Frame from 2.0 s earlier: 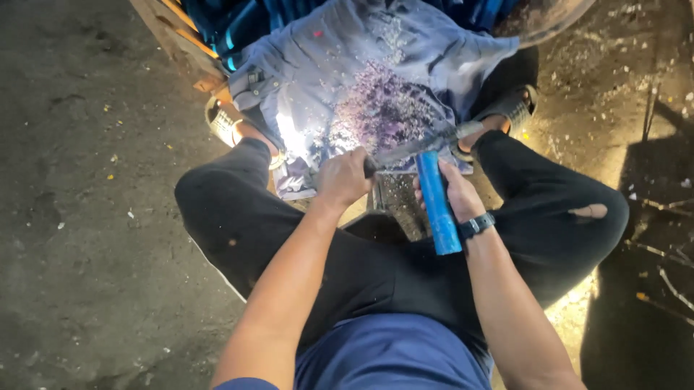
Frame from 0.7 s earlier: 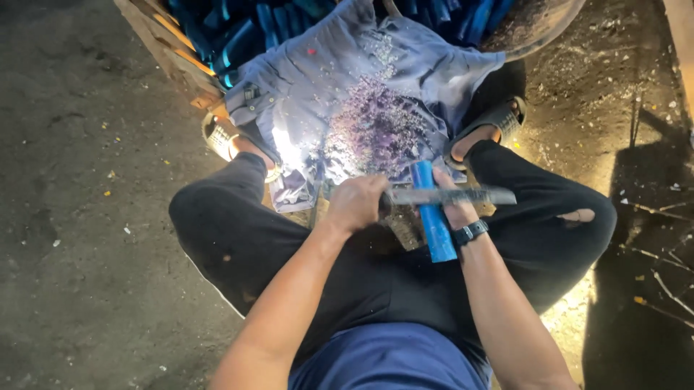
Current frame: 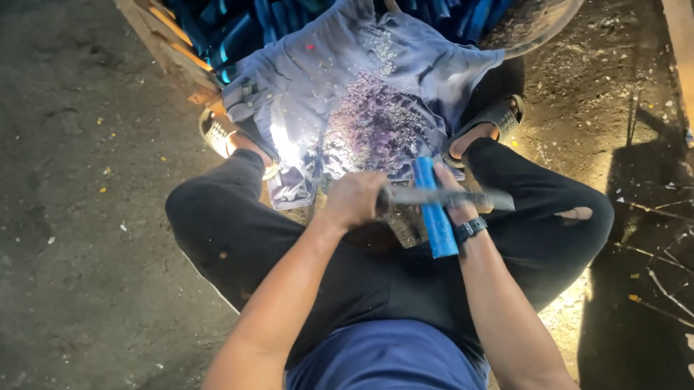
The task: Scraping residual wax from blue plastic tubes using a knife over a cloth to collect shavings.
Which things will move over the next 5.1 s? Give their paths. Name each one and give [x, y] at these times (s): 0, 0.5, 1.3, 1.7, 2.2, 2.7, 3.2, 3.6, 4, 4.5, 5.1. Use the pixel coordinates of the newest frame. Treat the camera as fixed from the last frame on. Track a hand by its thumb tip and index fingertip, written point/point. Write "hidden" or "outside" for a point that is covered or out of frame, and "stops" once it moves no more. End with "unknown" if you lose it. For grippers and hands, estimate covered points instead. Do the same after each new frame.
long metal knife: [424, 196] [417, 173] [401, 158] [405, 159] [411, 164] [427, 195] [416, 175] [403, 154] [397, 152] [417, 170] [416, 171]
left hand: [388, 203]/[378, 187] [391, 199]/[374, 183] [376, 184]/[367, 179] [381, 193]/[367, 181] [382, 190]/[369, 177] [386, 195]/[379, 187] [381, 191]/[373, 182] [378, 188]/[366, 178] [381, 185]/[364, 172] [381, 192]/[370, 181] [386, 193]/[374, 186]

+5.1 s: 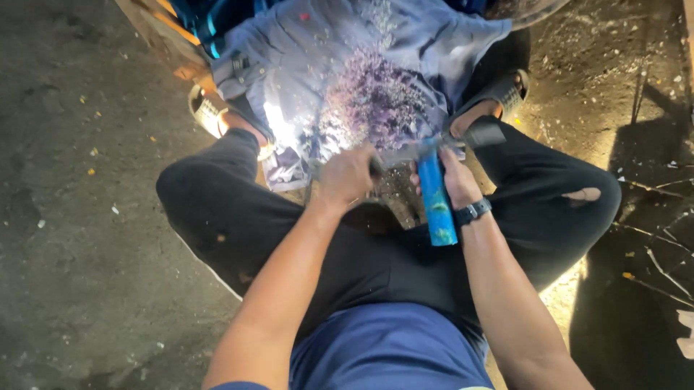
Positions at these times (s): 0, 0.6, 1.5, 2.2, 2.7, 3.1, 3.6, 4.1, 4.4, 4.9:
blue plastic tube: [436, 194] [434, 190] [440, 193] [443, 196] [439, 196] [438, 167] [389, 158] [428, 182] [438, 184] [435, 186]
long metal knife: [415, 152] [426, 171] [413, 147] [430, 174] [427, 179] [380, 99] [303, 62] [434, 179] [421, 158] [394, 128]
left hand: [384, 175]/[371, 167] [385, 179]/[375, 166] [377, 170]/[370, 163] [384, 178]/[377, 171] [373, 179]/[376, 171] [369, 148]/[352, 146] [344, 113]/[345, 106] [386, 177]/[386, 168] [386, 177]/[377, 165] [371, 162]/[361, 157]
right hand: [433, 139]/[415, 159] [438, 137]/[415, 152] [443, 131]/[415, 161] [444, 137]/[415, 163] [441, 138]/[417, 157] [466, 126]/[467, 111] [421, 185]/[414, 150] [427, 152]/[415, 137] [440, 147]/[425, 144] [432, 145]/[419, 138]

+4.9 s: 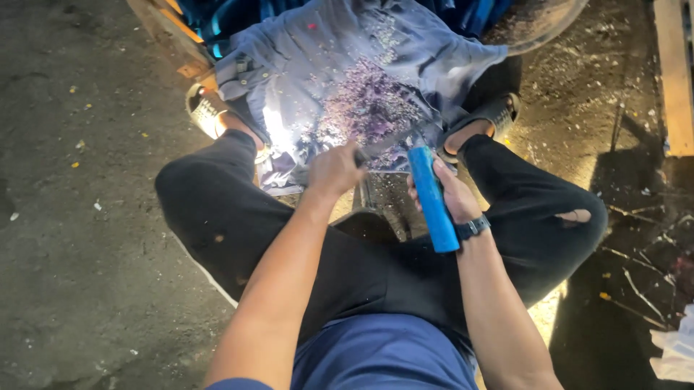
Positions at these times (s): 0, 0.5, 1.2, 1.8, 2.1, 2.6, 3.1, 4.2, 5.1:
long metal knife: [396, 141] [401, 140] [428, 193] [396, 135] [429, 192] [421, 168] [405, 140] [436, 205] [435, 209]
left hand: [371, 172]/[361, 167] [370, 171]/[367, 164] [381, 178]/[383, 177] [376, 171]/[361, 157] [384, 180]/[385, 178] [379, 177]/[377, 172] [373, 169]/[367, 161] [389, 188]/[389, 185] [390, 186]/[393, 186]
right hand: [433, 160]/[420, 152] [435, 161]/[418, 157] [433, 158]/[423, 150] [432, 156]/[411, 166] [437, 151]/[413, 170] [438, 150]/[413, 168] [438, 156]/[418, 159] [439, 154]/[422, 152] [435, 152]/[419, 165]

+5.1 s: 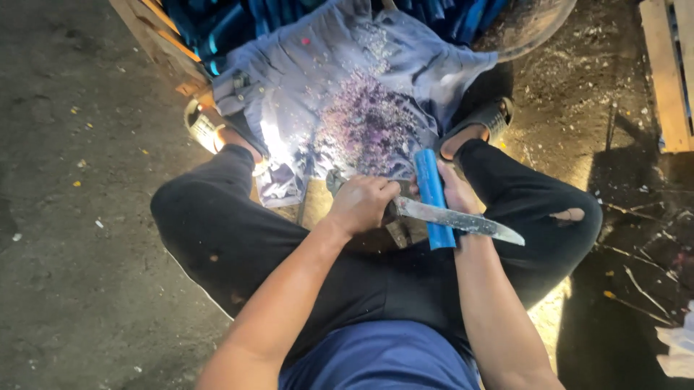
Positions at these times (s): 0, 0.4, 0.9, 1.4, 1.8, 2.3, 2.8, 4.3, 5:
long metal knife: [434, 214] [427, 194] [438, 221] [438, 215] [437, 219] [418, 176] [400, 152] [425, 193] [401, 155]
left hand: [389, 193]/[391, 193] [389, 193]/[384, 183] [394, 201]/[392, 195] [392, 199]/[392, 194] [391, 199]/[392, 198] [376, 190]/[378, 185] [374, 183]/[363, 165] [384, 196]/[382, 187] [379, 184]/[361, 170]
right hand: [431, 158]/[416, 171] [426, 158]/[414, 179] [436, 161]/[419, 169] [441, 161]/[425, 160] [436, 159]/[423, 158] [433, 158]/[421, 166] [432, 160]/[416, 169] [424, 157]/[415, 176] [436, 160]/[419, 167]

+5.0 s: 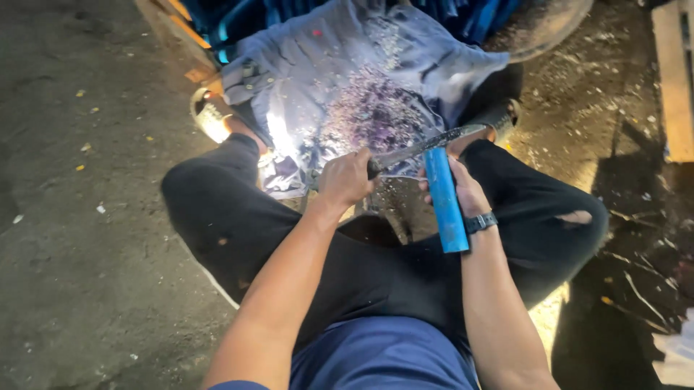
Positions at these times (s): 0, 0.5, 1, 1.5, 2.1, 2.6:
long metal knife: [409, 152] [423, 168] [434, 198] [443, 218] [410, 155] [400, 146]
left hand: [386, 180]/[368, 166] [394, 188]/[383, 178] [389, 198]/[388, 188] [396, 197]/[400, 193] [379, 182]/[370, 167] [371, 176]/[370, 172]
right hand: [443, 158]/[426, 165] [432, 160]/[413, 170] [438, 155]/[423, 158] [444, 155]/[431, 148] [441, 152]/[422, 164] [448, 154]/[420, 169]

